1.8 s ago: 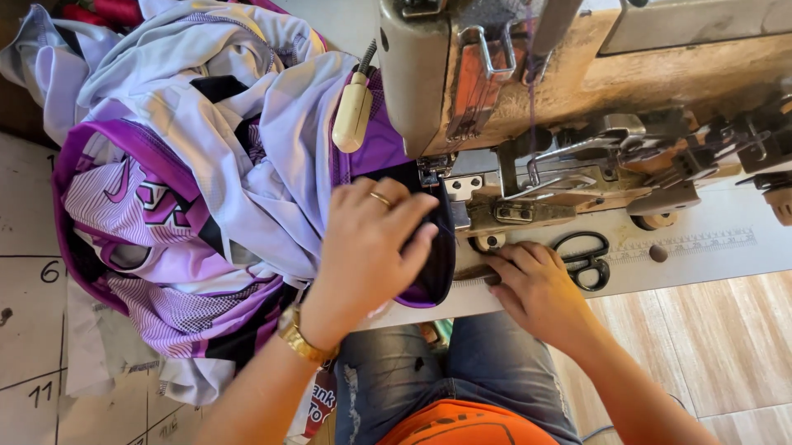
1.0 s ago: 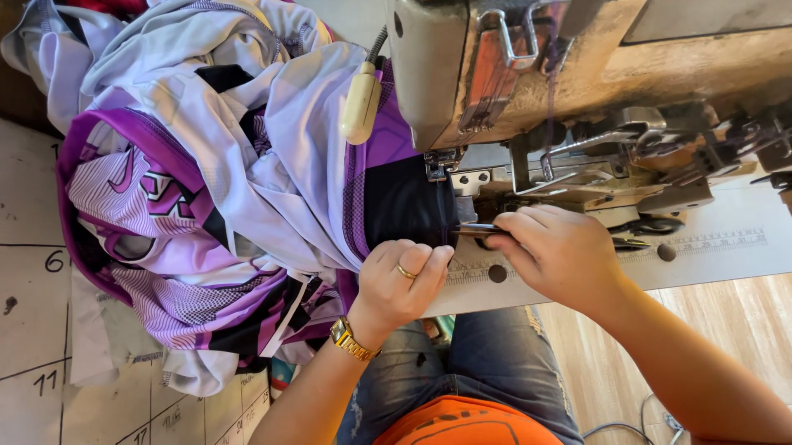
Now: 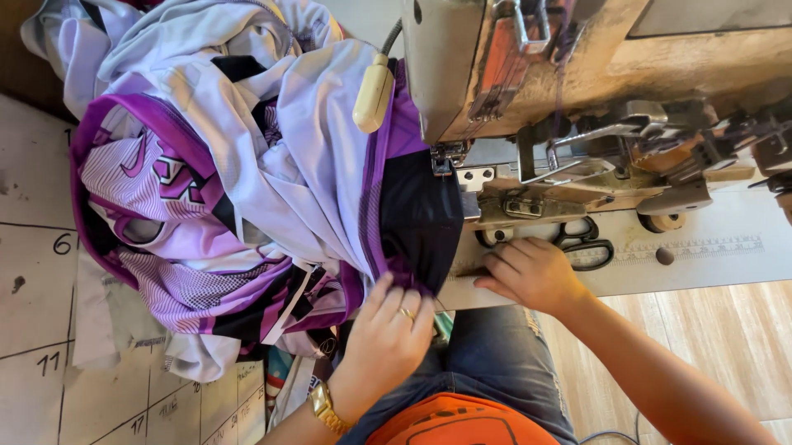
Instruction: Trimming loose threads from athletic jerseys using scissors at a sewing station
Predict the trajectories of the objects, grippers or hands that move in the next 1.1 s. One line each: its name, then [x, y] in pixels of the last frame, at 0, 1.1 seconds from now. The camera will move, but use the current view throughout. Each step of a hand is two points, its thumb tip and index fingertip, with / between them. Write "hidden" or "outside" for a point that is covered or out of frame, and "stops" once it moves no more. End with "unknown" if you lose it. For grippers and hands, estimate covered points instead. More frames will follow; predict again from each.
left hand: [431, 310]/[430, 301] [420, 169]/[420, 120]
right hand: [474, 286]/[492, 266] [457, 274]/[440, 271]

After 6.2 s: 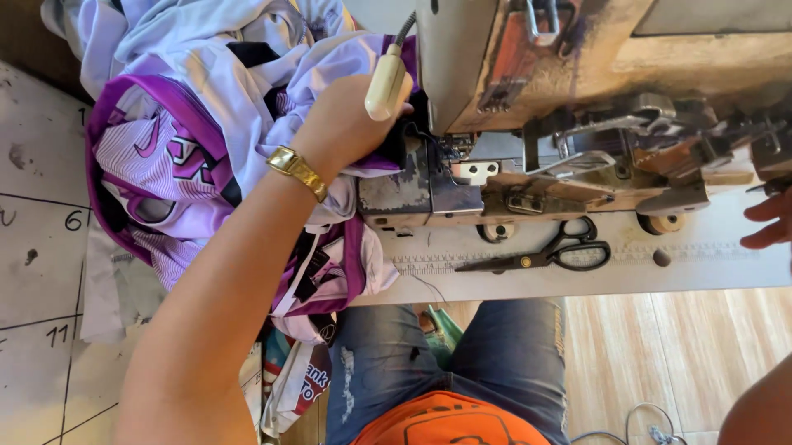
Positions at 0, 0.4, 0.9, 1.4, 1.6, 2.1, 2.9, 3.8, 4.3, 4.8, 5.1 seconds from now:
black-handled scissors: [540, 257] [540, 257] [540, 257] [555, 255] [570, 256] [538, 230] [495, 283] [486, 330] [490, 323] [493, 321] [516, 320]
purple, white and black jersey: [328, 105] [317, 97] [341, 154] [337, 150] [342, 146] [346, 146] [351, 169] [365, 187] stops
left hand: [405, 103]/[388, 112] [350, 86]/[353, 92] [367, 207]/[354, 202] [392, 221]/[383, 208] [400, 234]/[394, 237] [407, 248]/[398, 250] [367, 267]/[370, 279] [409, 311]/[420, 299] [426, 305]/[439, 299] [427, 308]/[439, 302] [438, 324]/[443, 311]

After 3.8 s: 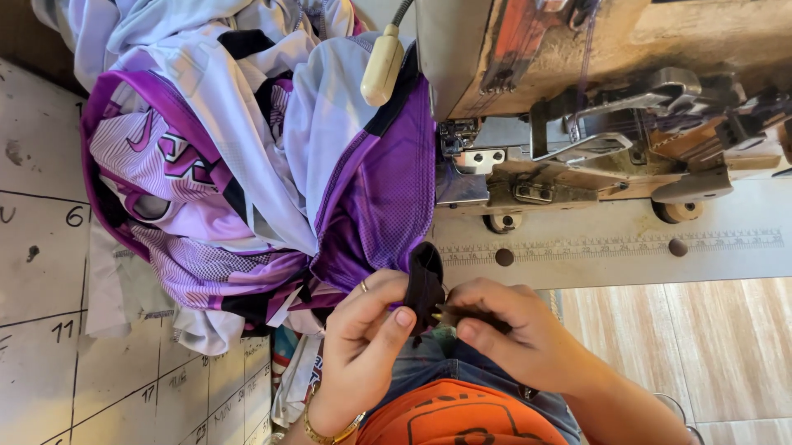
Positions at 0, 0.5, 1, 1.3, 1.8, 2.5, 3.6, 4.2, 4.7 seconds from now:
black-handled scissors: [489, 328] [492, 321] [495, 318] [520, 318] [563, 331] [532, 289] [519, 302] [535, 300] [534, 293]
purple, white and black jersey: [359, 179] [360, 174] [358, 176] [355, 176] [372, 199] [354, 179] [334, 186] [343, 180] [347, 178]
left hand: [406, 308]/[419, 295] [423, 303]/[438, 296] [425, 306]/[439, 299] [437, 322]/[443, 308] [405, 279]/[371, 268] [274, 208]/[305, 160] [418, 298]/[405, 259] [445, 290]/[430, 255] [445, 288]/[430, 259]
right hand: [461, 325]/[451, 320] [462, 320]/[456, 317] [463, 316]/[454, 316] [501, 311]/[465, 266] [543, 311]/[528, 311] [484, 265]/[483, 265] [492, 301]/[465, 258] [486, 291]/[483, 287] [490, 279]/[486, 283]

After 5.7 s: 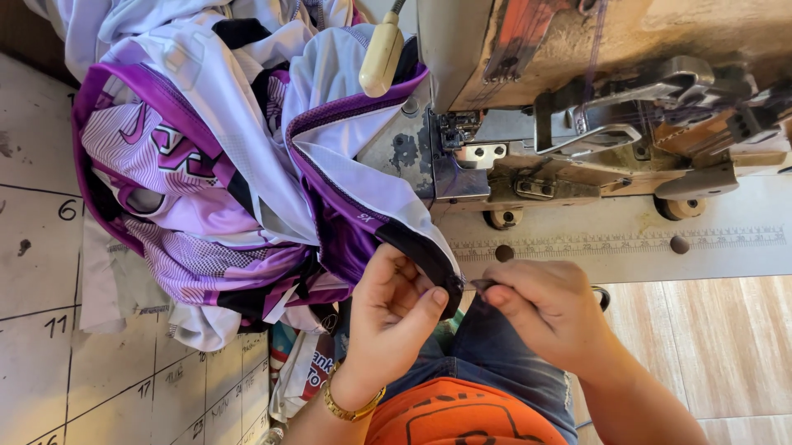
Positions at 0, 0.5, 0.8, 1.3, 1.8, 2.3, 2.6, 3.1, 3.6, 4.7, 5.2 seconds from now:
black-handled scissors: [538, 293] [510, 312] [505, 312] [506, 312] [506, 312] [506, 311] [506, 310] [508, 312] [545, 302] [533, 281] [551, 264]
left hand: [441, 288]/[433, 262] [443, 285]/[426, 269] [445, 288]/[432, 272] [444, 285]/[431, 269] [447, 286]/[429, 273] [447, 285]/[431, 277] [451, 291]/[430, 276] [447, 294]/[427, 276] [450, 295]/[433, 286] [441, 299]/[428, 280] [448, 323]/[430, 277]
right hand: [492, 289]/[486, 291] [480, 303]/[463, 271] [480, 298]/[463, 271] [481, 298]/[462, 272] [486, 298]/[469, 271] [481, 298]/[467, 276] [483, 295]/[467, 273] [481, 303]/[465, 277] [495, 296]/[483, 269] [461, 295]/[458, 289] [505, 242]/[506, 237]

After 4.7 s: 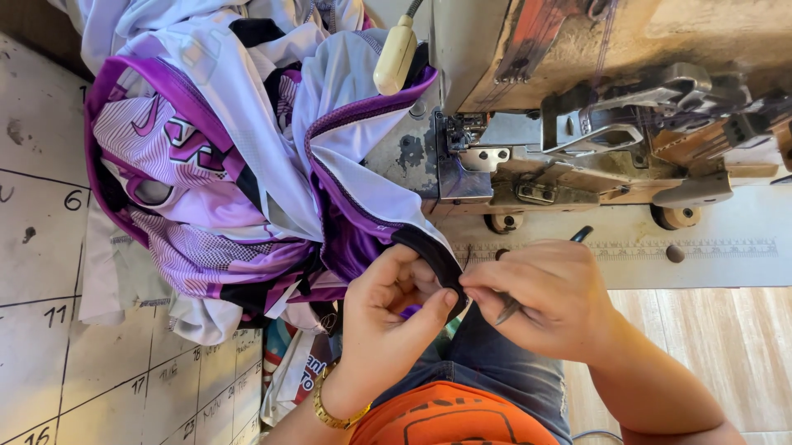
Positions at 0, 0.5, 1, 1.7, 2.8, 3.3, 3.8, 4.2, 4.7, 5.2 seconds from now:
black-handled scissors: [542, 274] [559, 260] [741, 246] [523, 292] [628, 303] [544, 278] [511, 287] [523, 288] [556, 279] [569, 283]
purple, white and black jersey: [353, 173] [355, 180] [357, 176] [361, 177] [359, 175] [358, 175] [361, 172] [363, 168] [368, 166] [370, 161]
left hand: [451, 293]/[438, 273] [456, 318]/[439, 271] [436, 294]/[421, 269] [453, 289]/[433, 269] [435, 284]/[433, 274] [434, 283]/[435, 273] [436, 285]/[430, 253] [446, 266]/[460, 255] [440, 245]/[411, 280] [460, 254]/[439, 289]
right hand: [472, 287]/[468, 282] [514, 238]/[516, 233] outside/[783, 268] [457, 299]/[460, 277] [644, 328]/[616, 275] [472, 287]/[472, 272] [451, 323]/[467, 260] [496, 273]/[477, 264] [505, 271]/[484, 228] [497, 274]/[477, 241]

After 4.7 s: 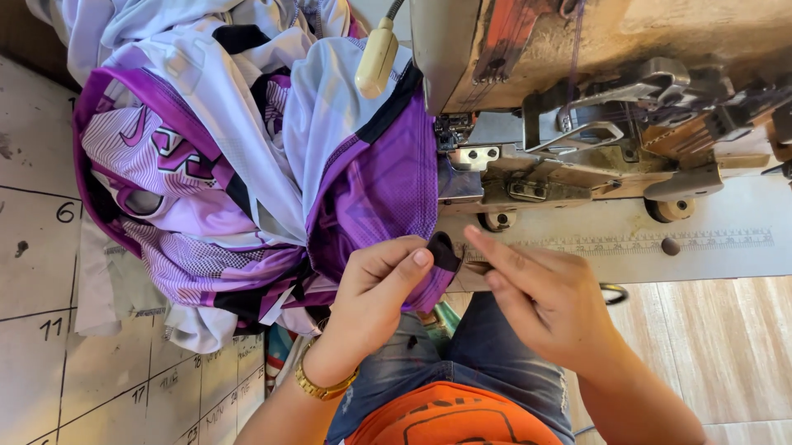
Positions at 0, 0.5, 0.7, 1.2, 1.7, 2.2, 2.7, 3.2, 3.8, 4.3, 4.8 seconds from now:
black-handled scissors: [544, 282] [558, 286] [561, 287] [561, 287] [539, 294] [535, 290] [542, 284] [528, 285] [542, 277] [629, 249] [565, 243]
left hand: [428, 251]/[400, 287] [447, 260]/[427, 295] [446, 265]/[424, 299] [433, 249]/[408, 288] [438, 252]/[413, 294] [447, 258]/[429, 296] [441, 257]/[450, 267] [450, 262]/[458, 268] [417, 247]/[431, 270] [345, 205]/[360, 221] [435, 300]/[425, 290]
right hand: [494, 275]/[471, 232] [486, 278]/[464, 246] [489, 280]/[470, 250] [503, 277]/[490, 257] [475, 290]/[477, 291] [476, 282]/[480, 287] [492, 281]/[488, 271] [478, 282]/[481, 282] [494, 258]/[485, 251] [576, 215]/[585, 229] [498, 286]/[495, 251]

